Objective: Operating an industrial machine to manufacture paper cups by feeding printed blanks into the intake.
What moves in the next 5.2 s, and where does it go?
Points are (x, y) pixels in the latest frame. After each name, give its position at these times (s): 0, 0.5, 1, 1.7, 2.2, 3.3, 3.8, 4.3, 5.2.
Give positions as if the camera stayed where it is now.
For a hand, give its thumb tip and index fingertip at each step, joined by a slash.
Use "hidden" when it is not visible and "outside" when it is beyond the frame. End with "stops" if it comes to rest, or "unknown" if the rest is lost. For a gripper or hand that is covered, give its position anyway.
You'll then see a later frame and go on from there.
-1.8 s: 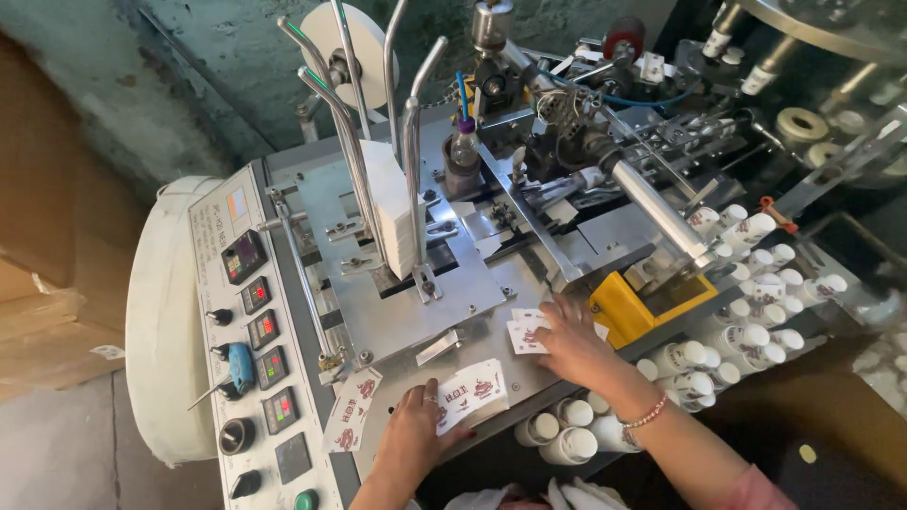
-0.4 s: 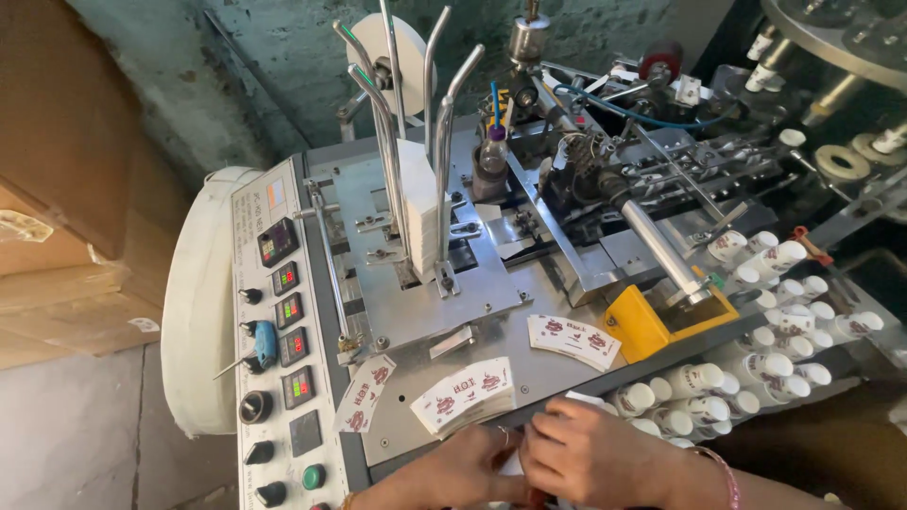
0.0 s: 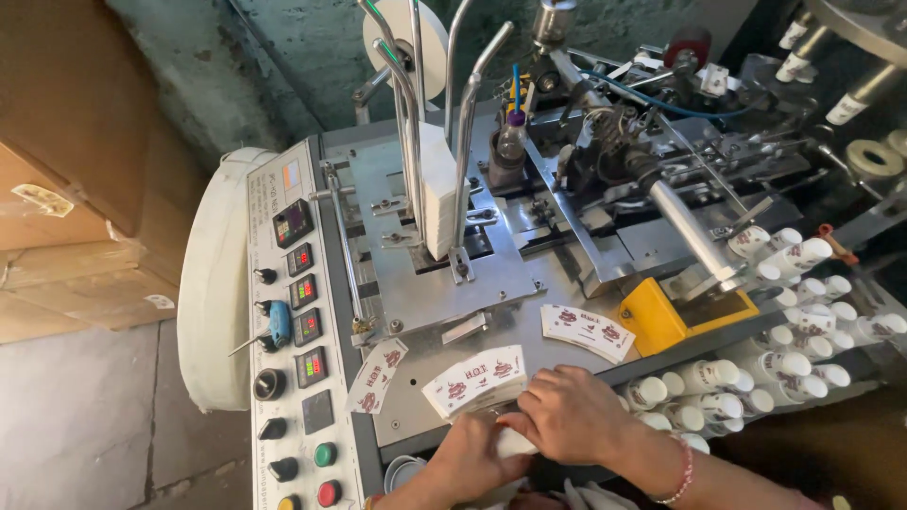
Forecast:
stack of printed paper cup blanks: (514, 441) (480, 364) (495, 399) (483, 377) (496, 383) (483, 190) (447, 115) hidden hidden
stack of printed paper cup blanks: (476, 380) (476, 380) (476, 380) (483, 380) (492, 385) (473, 178) (442, 113) hidden hidden
stack of printed paper cup blanks: (587, 331) (587, 331) (587, 331) (587, 331) (587, 331) (587, 331) (587, 331) (586, 328) (538, 434)
left hand: (527, 466)/(514, 434) (481, 394)/(473, 393) (496, 437)/(481, 374) (491, 402)/(475, 353) (453, 398)/(461, 367) (396, 312)/(392, 295) (436, 283)/(440, 290) (455, 215)/(445, 221) (533, 452)/(533, 436)
right hand: (505, 430)/(532, 419) (494, 382)/(495, 351) (510, 435)/(503, 377) (493, 408)/(488, 331) (510, 417)/(501, 353) (531, 248)/(536, 199) (466, 171)/(461, 151) (587, 334)/(587, 317) (556, 442)/(554, 419)

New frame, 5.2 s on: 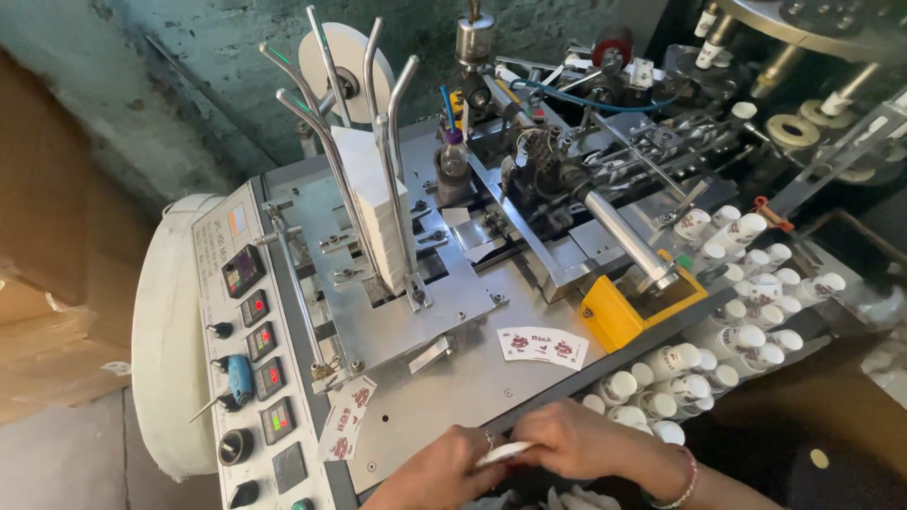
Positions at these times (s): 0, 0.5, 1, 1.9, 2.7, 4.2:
stack of printed paper cup blanks: (505, 453) (502, 441) (473, 410) (434, 406) (434, 406) hidden
stack of printed paper cup blanks: (543, 346) (543, 346) (543, 346) (477, 432) (477, 456) hidden
left hand: (503, 473)/(502, 455) (511, 470)/(502, 435) (476, 429)/(479, 423) (484, 443)/(490, 443) (480, 485)/(475, 452) (414, 350)/(384, 315)
right hand: (524, 458)/(519, 435) (509, 456)/(503, 428) (483, 414)/(492, 390) (508, 450)/(526, 430) (511, 463)/(483, 442) (417, 382)/(408, 383)

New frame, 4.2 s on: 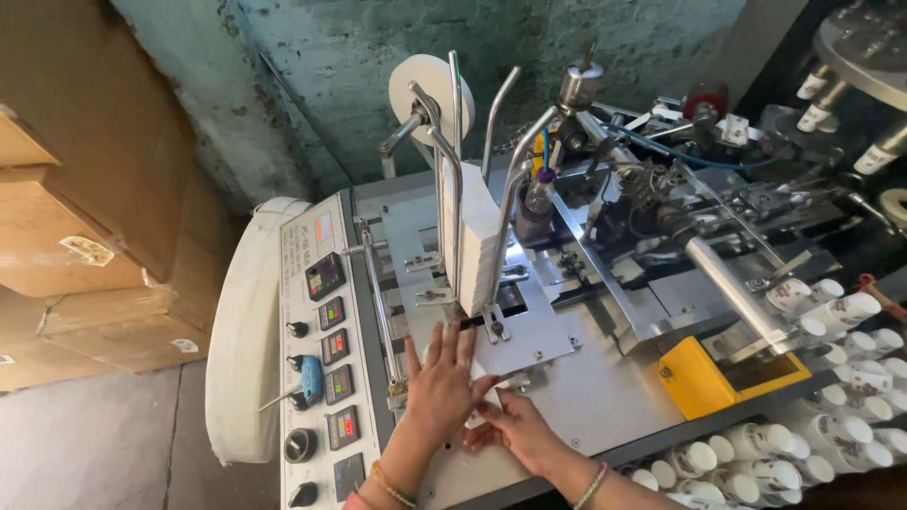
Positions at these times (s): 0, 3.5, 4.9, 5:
left hand: (489, 376)/(465, 337) (588, 434)/(577, 418) outside outside
right hand: (482, 409)/(470, 408) outside outside/(593, 507) outside

